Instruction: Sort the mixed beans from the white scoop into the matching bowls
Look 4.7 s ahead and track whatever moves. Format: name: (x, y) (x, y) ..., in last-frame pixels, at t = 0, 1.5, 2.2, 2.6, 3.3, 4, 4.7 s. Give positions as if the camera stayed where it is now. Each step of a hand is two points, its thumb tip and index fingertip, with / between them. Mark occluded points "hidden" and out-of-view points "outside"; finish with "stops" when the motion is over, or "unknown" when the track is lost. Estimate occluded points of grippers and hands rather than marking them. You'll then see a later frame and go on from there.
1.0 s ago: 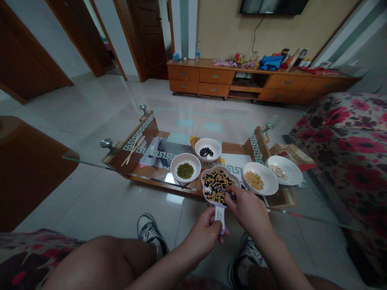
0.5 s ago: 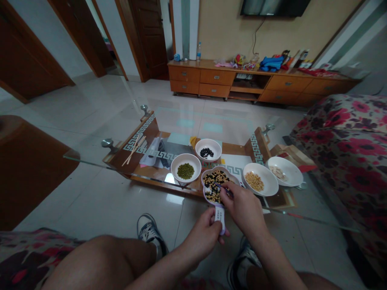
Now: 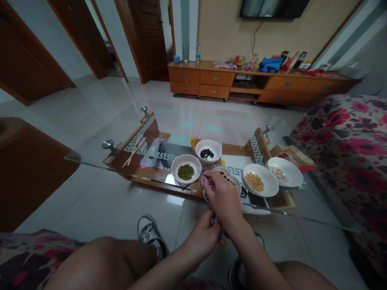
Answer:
purple tweezers: (206, 178) (223, 193) (223, 192) (223, 192) (258, 182) (234, 193) (234, 193)
left hand: (226, 218)/(228, 218) (222, 225)/(226, 216) stops
right hand: (207, 179)/(204, 177) (223, 193)/(221, 192) (223, 193)/(221, 192) (224, 193)/(221, 190) (256, 184)/(258, 184) (234, 193)/(233, 194) (235, 194)/(234, 195)

